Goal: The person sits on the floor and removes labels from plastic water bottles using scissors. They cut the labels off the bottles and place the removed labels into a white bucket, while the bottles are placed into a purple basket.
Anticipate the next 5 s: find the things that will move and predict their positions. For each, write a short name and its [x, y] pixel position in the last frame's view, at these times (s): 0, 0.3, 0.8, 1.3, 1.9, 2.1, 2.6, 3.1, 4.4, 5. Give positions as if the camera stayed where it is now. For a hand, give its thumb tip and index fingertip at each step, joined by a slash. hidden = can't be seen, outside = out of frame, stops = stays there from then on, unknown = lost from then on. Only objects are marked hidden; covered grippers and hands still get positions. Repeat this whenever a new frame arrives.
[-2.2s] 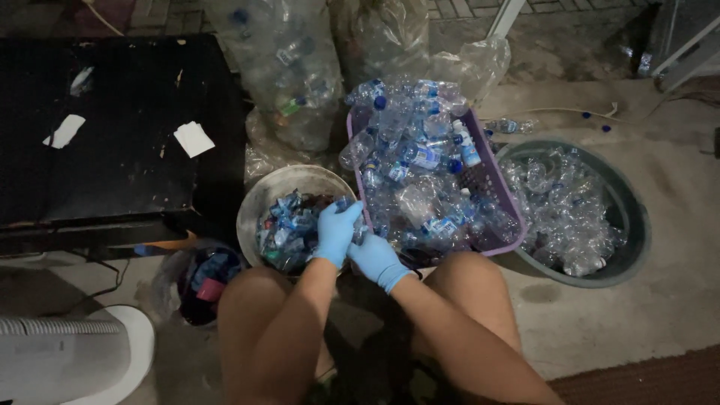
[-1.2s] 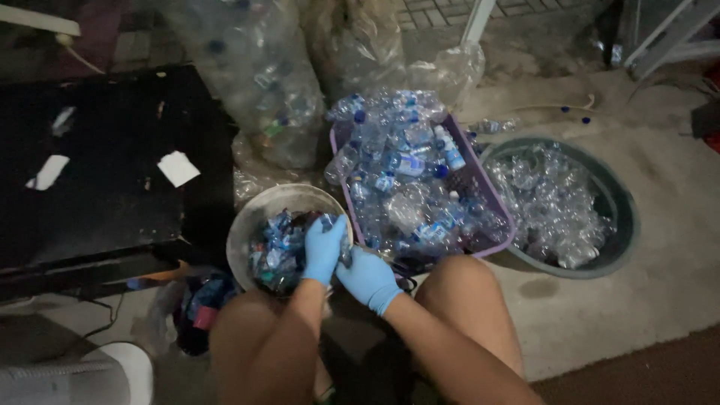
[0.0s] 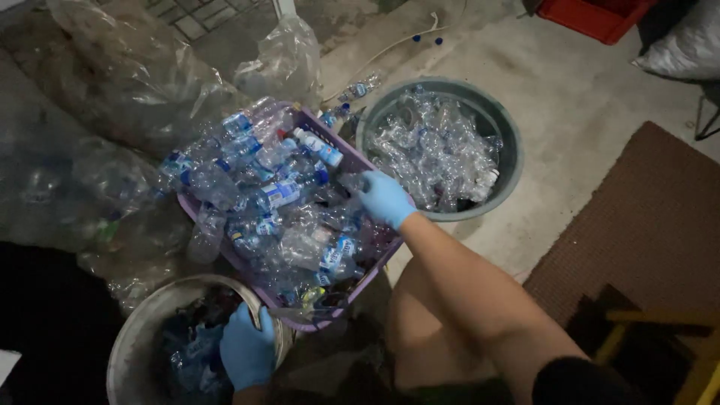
crushed clear plastic bottle: [353, 185] [351, 185] [404, 130] [413, 145] hidden hidden hidden hidden hidden hidden
small white-capped plastic bottle: [318, 147] [318, 147] [318, 147] [318, 147] [318, 147] [322, 144] [322, 143] [326, 140] [208, 346] [212, 322]
dark-handled scissors: [313, 316] [313, 316] [313, 316] [313, 316] [313, 316] [313, 316] [313, 316] [313, 316] [306, 310] [312, 298]
blue and white bottle label: [324, 151] [324, 151] [324, 151] [324, 151] [324, 151] [327, 148] [327, 148] [331, 145] [224, 346] [224, 323]
left hand: [265, 314]/[254, 315] [262, 311]/[251, 313] [264, 316]/[257, 324] [262, 313]/[251, 319] [267, 319]/[256, 319] [260, 312]/[254, 316] [255, 309]/[250, 316] [250, 304]/[244, 310] [175, 385]/[182, 370] [180, 369]/[184, 354]
right hand: [360, 193]/[362, 185] [351, 196]/[355, 179] [408, 139]/[428, 122] [426, 157]/[448, 143] [338, 167]/[335, 171] [331, 152]/[330, 160] [334, 146]/[326, 150] [341, 151]/[335, 152] [299, 357]/[295, 348] [317, 334]/[310, 310]

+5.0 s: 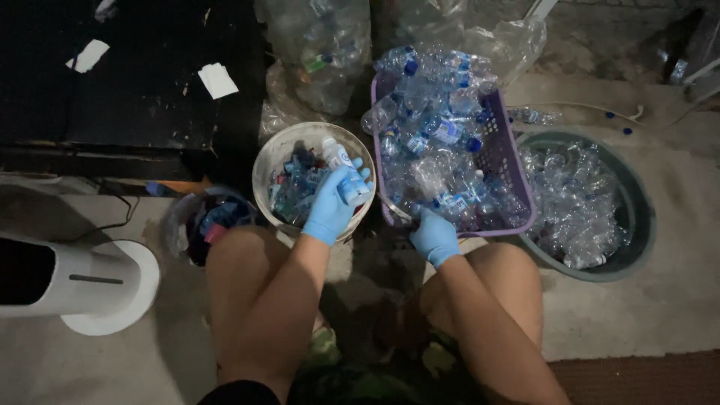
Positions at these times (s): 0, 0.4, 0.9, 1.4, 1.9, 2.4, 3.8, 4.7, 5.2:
small white-capped plastic bottle: [344, 170] [332, 143] [332, 137] [333, 138] [334, 136] [334, 137] [333, 141] [344, 141] [341, 145]
dark-handled scissors: [406, 217] [401, 231] [388, 230] [386, 231] [386, 231] [386, 230] [390, 236] [389, 234] [386, 229]
blue and white bottle label: [349, 178] [337, 153] [335, 149] [337, 147] [337, 146] [337, 147] [338, 150] [346, 152] [345, 153]
left hand: [344, 165]/[349, 160] [328, 144]/[346, 144] [338, 141]/[338, 141] [343, 145]/[337, 136] [343, 143]/[342, 140] [343, 145]/[339, 136] [327, 139]/[341, 146] [353, 152]/[347, 138] [337, 148]/[350, 150]
right hand: [411, 232]/[416, 214] [401, 233]/[388, 213] [391, 233]/[373, 230] [395, 235]/[375, 230] [395, 234]/[375, 227] [396, 234]/[375, 231] [391, 247]/[378, 239] [391, 246]/[379, 243] [384, 242]/[374, 228]

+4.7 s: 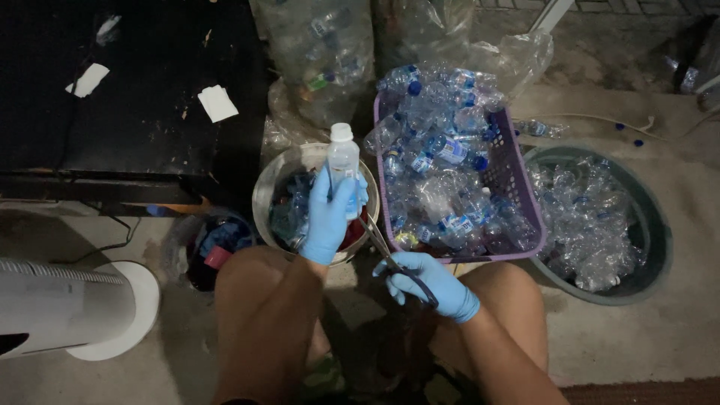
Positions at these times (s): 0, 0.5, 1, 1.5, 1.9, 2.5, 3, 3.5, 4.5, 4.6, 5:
small white-capped plastic bottle: [344, 169] [341, 173] [333, 173] [329, 179] [331, 183] [350, 185] [383, 198] [385, 199] [394, 205] [393, 203] [402, 213]
dark-handled scissors: [391, 262] [389, 255] [425, 245] [413, 242] [413, 246] [414, 249] [430, 267] stops
blue and white bottle label: [347, 180] [345, 181] [338, 181] [335, 188] [337, 194] [355, 194] [385, 209] [387, 209] [396, 209] [396, 207] [401, 224]
left hand: [354, 178]/[348, 163] [337, 174]/[351, 176] [320, 165]/[350, 172] [321, 171]/[338, 174] [325, 173]/[335, 175] [349, 184]/[337, 178] [392, 199]/[374, 186] [382, 201]/[378, 188] [383, 202]/[391, 198] [391, 201]/[396, 198] [412, 211]/[393, 196]
right hand: [394, 277]/[381, 272] [386, 271]/[376, 256] [408, 251]/[410, 227] [415, 256]/[422, 247] [423, 253]/[427, 253] [423, 248]/[426, 248] [390, 242]/[400, 225] [410, 227]/[408, 228] [406, 228]/[415, 206] [408, 228]/[409, 209] [415, 221]/[410, 202]

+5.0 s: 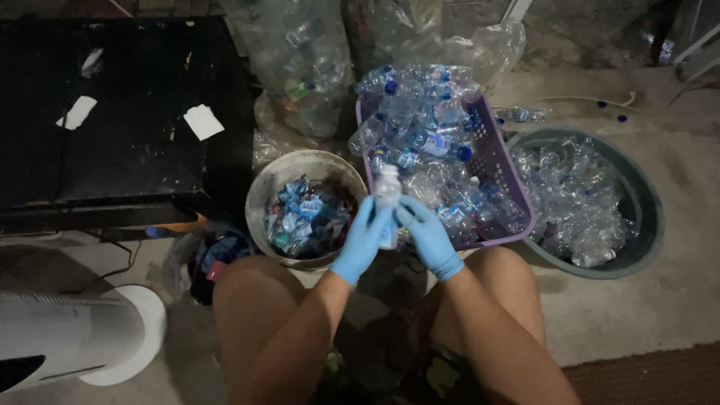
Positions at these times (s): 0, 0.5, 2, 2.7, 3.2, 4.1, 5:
small white-capped plastic bottle: [387, 206] [398, 197] [401, 197] [400, 202] [405, 199] [403, 200] [395, 206]
left hand: [396, 202]/[378, 191] [382, 218]/[374, 192] [383, 213]/[378, 210] [385, 214]/[378, 207] [391, 209]/[390, 199] [381, 213]/[382, 198] [376, 206]/[375, 206]
right hand: [399, 212]/[394, 195] [393, 205]/[391, 191] [393, 203]/[402, 180] [394, 202]/[398, 190] [402, 198]/[405, 181] [393, 211]/[405, 185] [388, 216]/[396, 190]

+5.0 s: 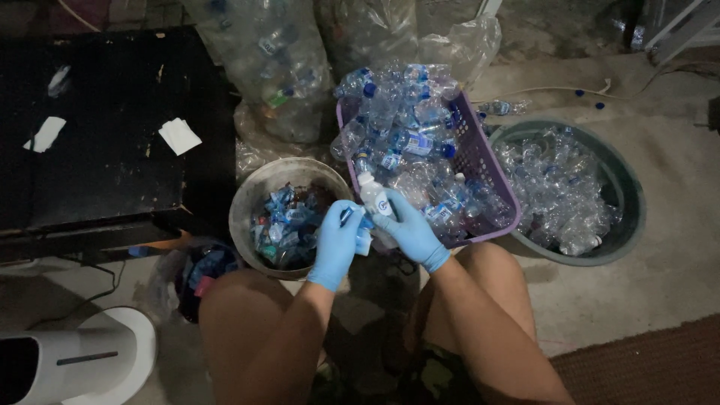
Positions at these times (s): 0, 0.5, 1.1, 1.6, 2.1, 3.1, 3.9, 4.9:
blue and white bottle label: [361, 230] [359, 230] [364, 232] [358, 227] [355, 222] [355, 212] [349, 218] [348, 220]
left hand: [359, 211]/[358, 211] [362, 207]/[354, 205] [373, 213]/[361, 207] [352, 203]/[352, 204] [351, 204]/[352, 206] [358, 207]/[347, 205] [352, 208]/[348, 198] [355, 205]/[351, 207]
right hand: [371, 220]/[378, 193] [376, 233]/[377, 193] [373, 234]/[376, 207] [379, 224]/[375, 199] [379, 226]/[376, 198] [380, 221]/[382, 203] [376, 235]/[382, 211] [373, 232]/[378, 210]

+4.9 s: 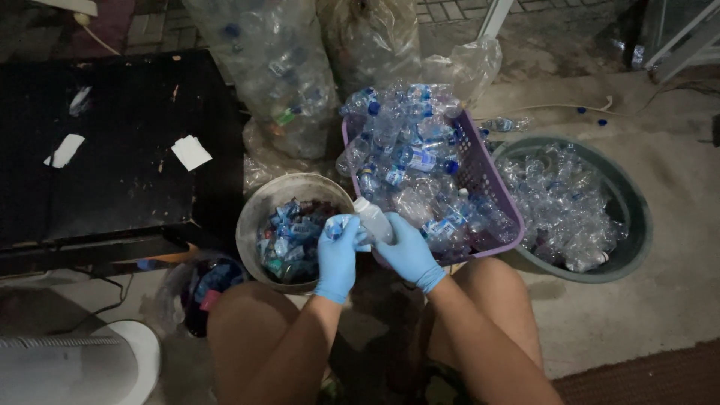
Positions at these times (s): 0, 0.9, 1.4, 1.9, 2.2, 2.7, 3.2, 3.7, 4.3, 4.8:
small white-capped plastic bottle: [376, 224] [380, 219] [362, 225] [348, 251] [350, 243] [347, 239] [357, 243] [352, 241] [352, 254] [368, 239]
blue and white bottle label: [351, 234] [288, 225] [292, 217] [289, 217] [289, 217] [289, 217] [289, 217] [289, 217] [289, 217] hidden
left hand: [358, 219]/[354, 221] [286, 202]/[271, 200] [300, 209]/[283, 204] [346, 227]/[356, 212] [362, 227]/[358, 221] [359, 228]/[351, 225] [372, 224]/[368, 220] [356, 222]/[353, 216] [345, 227]/[346, 232] [350, 218]/[359, 215]
right hand: [375, 246]/[380, 225] [373, 237]/[383, 215] [359, 249]/[356, 231] [349, 269]/[346, 270] [346, 274]/[347, 268] [352, 256]/[357, 245] [348, 262]/[351, 265] [345, 264]/[351, 256] [357, 265]/[362, 248] [374, 254]/[377, 249]

